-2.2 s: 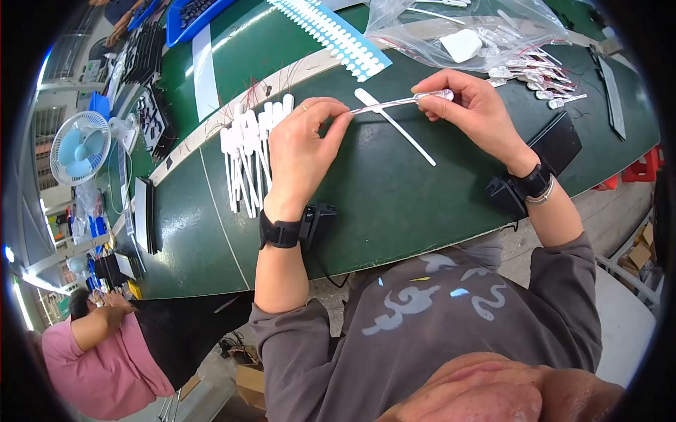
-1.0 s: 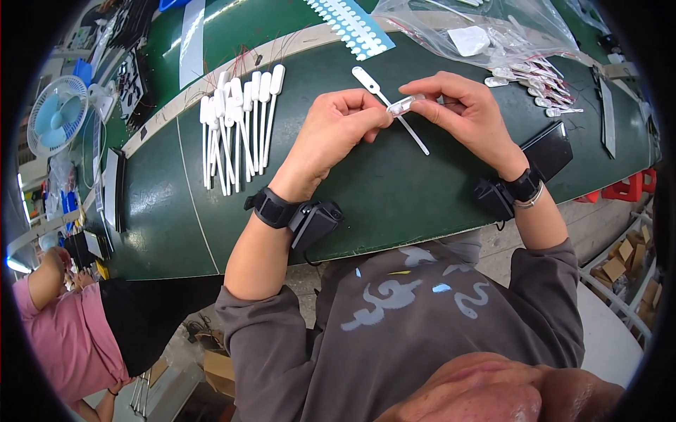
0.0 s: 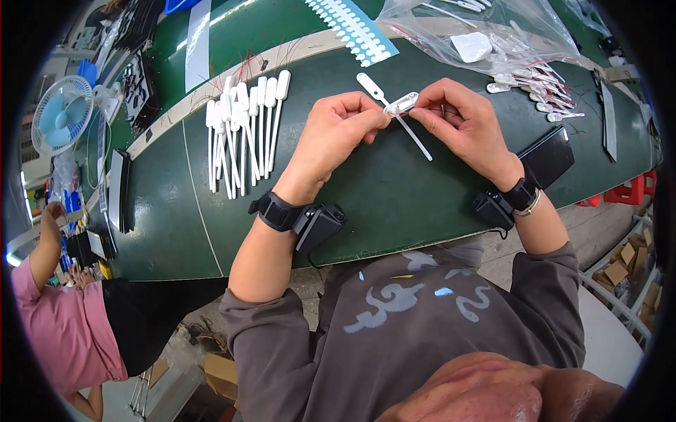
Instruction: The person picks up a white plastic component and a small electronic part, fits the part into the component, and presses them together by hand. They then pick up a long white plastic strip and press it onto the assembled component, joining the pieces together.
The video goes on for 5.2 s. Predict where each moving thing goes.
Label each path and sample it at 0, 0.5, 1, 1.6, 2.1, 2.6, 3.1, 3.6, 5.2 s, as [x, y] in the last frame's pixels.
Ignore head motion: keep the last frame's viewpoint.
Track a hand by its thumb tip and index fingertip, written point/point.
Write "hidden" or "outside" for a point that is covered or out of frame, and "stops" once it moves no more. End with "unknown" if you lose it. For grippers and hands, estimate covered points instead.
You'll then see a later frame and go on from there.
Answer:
white plastic housing with long stem: [393, 109] [394, 115] [397, 119] [396, 105] [402, 114] [400, 121] [399, 123] [401, 114] [400, 122]
small electronic part with red and black wires: [396, 109] [397, 116] [399, 119] [402, 117] [405, 116] [402, 123] [402, 125] [402, 117] [398, 124]
left hand: [386, 119]/[385, 126] [392, 123]/[388, 129] [391, 124]/[389, 133] [393, 112]/[388, 109] [399, 125]/[392, 113] [399, 130]/[389, 125] [395, 129]/[387, 131] [393, 121]/[395, 108] [387, 123]/[385, 121]
right hand: [419, 114]/[417, 103] [417, 125]/[404, 110] [417, 124]/[406, 113] [420, 116]/[408, 95] [418, 120]/[405, 106] [414, 120]/[403, 116] [413, 129]/[396, 117] [412, 117]/[399, 110] [411, 127]/[406, 117]

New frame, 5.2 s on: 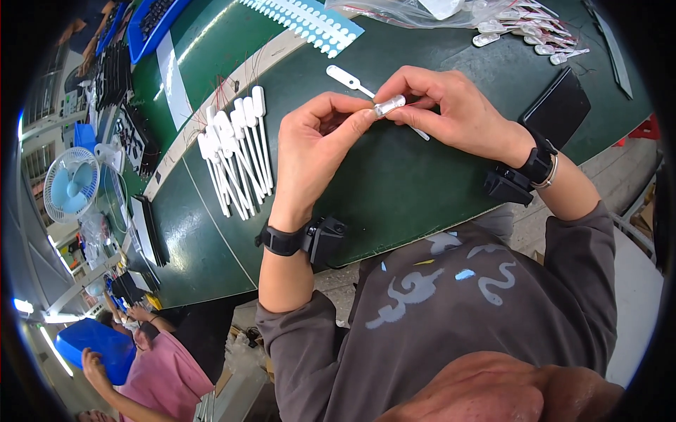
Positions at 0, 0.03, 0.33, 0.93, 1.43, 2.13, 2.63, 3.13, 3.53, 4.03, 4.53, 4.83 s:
white plastic housing with long stem: [381, 109] [381, 109] [382, 109] [382, 103] [380, 111] [377, 115] [378, 114] [378, 112] [379, 116] [365, 106] [367, 96] [370, 97]
small electronic part with red and black wires: [380, 111] [380, 112] [381, 111] [381, 105] [377, 113] [374, 119] [377, 118] [378, 115] [380, 117] [368, 106] [370, 100] [375, 99]
left hand: [368, 113]/[367, 111] [369, 114]/[368, 111] [370, 116]/[368, 112] [368, 114]/[368, 108] [370, 118]/[365, 110] [372, 124]/[370, 114] [365, 116]/[373, 109] [371, 118]/[377, 109] [370, 121]/[376, 114] [359, 113]/[365, 105] [367, 108]/[365, 94] [371, 108]/[368, 92]
right hand: [393, 112]/[387, 101] [394, 112]/[387, 101] [396, 114]/[385, 101] [394, 111]/[386, 97] [396, 116]/[386, 103] [396, 123]/[384, 110] [394, 118]/[383, 105] [395, 116]/[384, 103] [394, 121]/[378, 105] [398, 93]/[387, 82] [395, 100]/[388, 94] [397, 95]/[389, 84]

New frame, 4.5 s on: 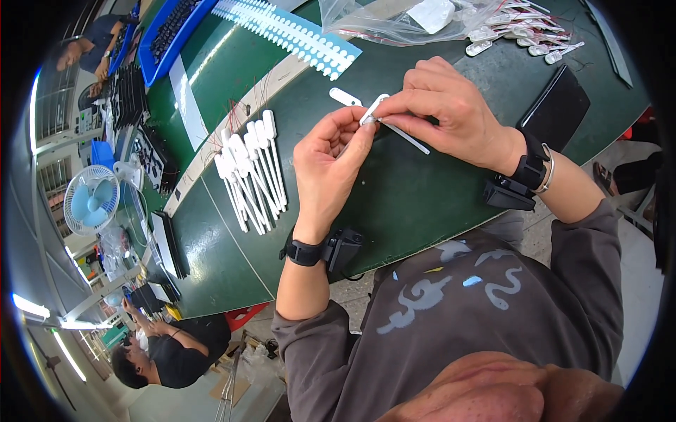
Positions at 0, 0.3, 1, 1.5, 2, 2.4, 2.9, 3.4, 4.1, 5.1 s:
white plastic housing with long stem: [368, 116] [371, 117] [379, 114] [363, 109] [372, 102] stops
small electronic part with red and black wires: [371, 119] [375, 118] [416, 136] [416, 136] [409, 138] [401, 125] [395, 128] [397, 130] [395, 127] [355, 109]
left hand: [369, 127]/[366, 114] [373, 127]/[370, 111] [383, 132]/[370, 109] [354, 122]/[351, 112] [372, 127]/[371, 117] [393, 139]/[392, 118] [388, 135]/[390, 124] [390, 136]/[390, 127] [390, 135]/[386, 127] [345, 115]/[354, 111]
right hand: [394, 118]/[386, 113] [395, 113]/[386, 104] [399, 96]/[400, 94] [421, 112]/[412, 107] [423, 129]/[418, 123] [414, 118]/[418, 116] [402, 121]/[401, 125] [399, 122]/[393, 115] [401, 118]/[390, 109] [401, 94]/[387, 79]

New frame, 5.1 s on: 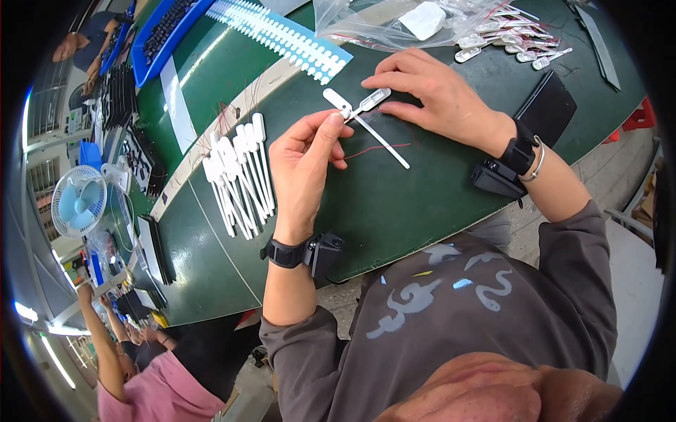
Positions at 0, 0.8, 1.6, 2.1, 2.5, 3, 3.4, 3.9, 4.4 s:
white plastic housing with long stem: [363, 105] [364, 112] [367, 117] [368, 119] [371, 118] [371, 118] [369, 118] [372, 119] [375, 123]
small electronic part with red and black wires: [346, 113] [366, 118] [368, 119] [372, 120] [373, 119] [374, 119] [373, 120] [374, 122] [375, 126]
left hand: [336, 118]/[344, 115] [355, 124]/[354, 120] [354, 125]/[350, 117] [357, 131]/[357, 118] [356, 130]/[359, 118] [358, 134]/[363, 121] [360, 134]/[360, 124] [361, 136]/[360, 128] [363, 136]/[360, 131]
right hand: [391, 99]/[378, 84] [386, 116]/[382, 103] [384, 125]/[382, 113] [385, 126]/[380, 115] [385, 123]/[378, 114] [385, 124]/[379, 115] [384, 122]/[377, 114] [384, 117]/[376, 113] [386, 115]/[378, 116]

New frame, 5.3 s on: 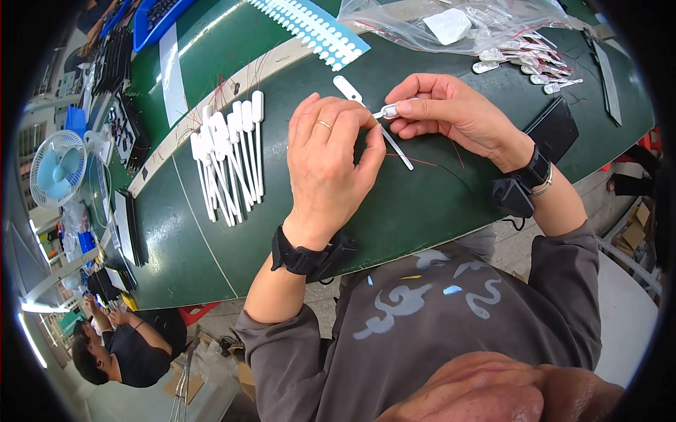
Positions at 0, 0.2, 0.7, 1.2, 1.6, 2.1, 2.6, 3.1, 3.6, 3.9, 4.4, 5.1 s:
white plastic housing with long stem: [383, 113] [383, 113] [388, 115] [386, 116] [387, 119] [383, 122] [385, 123] [385, 126] [384, 124] [378, 128] [375, 121] [371, 119]
small electronic part with red and black wires: [390, 112] [389, 112] [390, 118] [390, 119] [390, 122] [386, 125] [389, 125] [388, 129] [389, 124] [383, 127] [378, 121] [375, 119]
left hand: [368, 129]/[368, 125] [367, 128]/[365, 124] [376, 129]/[374, 120] [374, 128]/[376, 121] [374, 132]/[374, 125] [378, 133]/[374, 123] [380, 135]/[373, 122] [385, 136]/[375, 131] [375, 126]/[371, 126] [369, 121]/[369, 123] [364, 118]/[366, 115] [366, 128]/[374, 116]
right hand: [403, 103]/[390, 103] [400, 105]/[390, 104] [397, 112]/[387, 111] [399, 111]/[380, 99] [396, 119]/[377, 101] [395, 126]/[376, 100] [397, 126]/[378, 104] [396, 133]/[373, 107] [400, 120]/[374, 102] [397, 119]/[375, 103] [398, 117]/[379, 100] [396, 113]/[387, 109]

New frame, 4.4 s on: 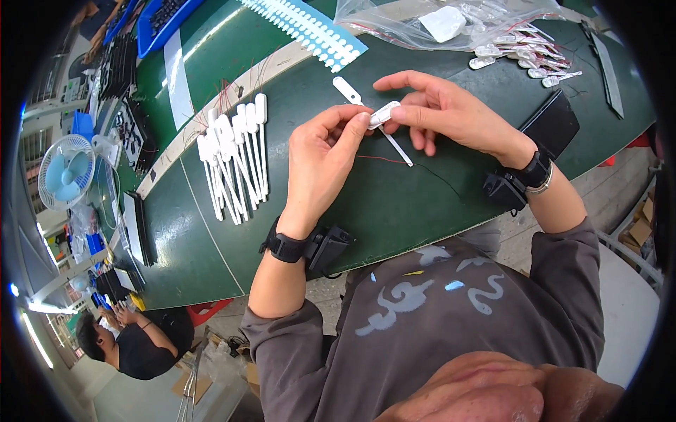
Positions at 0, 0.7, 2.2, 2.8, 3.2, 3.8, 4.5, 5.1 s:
right hand: [396, 115]/[379, 98] [395, 111]/[387, 108] [397, 104]/[399, 107] [400, 104]/[405, 103] [400, 106]/[401, 101] [395, 115]/[399, 112] [395, 120]/[401, 119] [398, 114]/[401, 112]

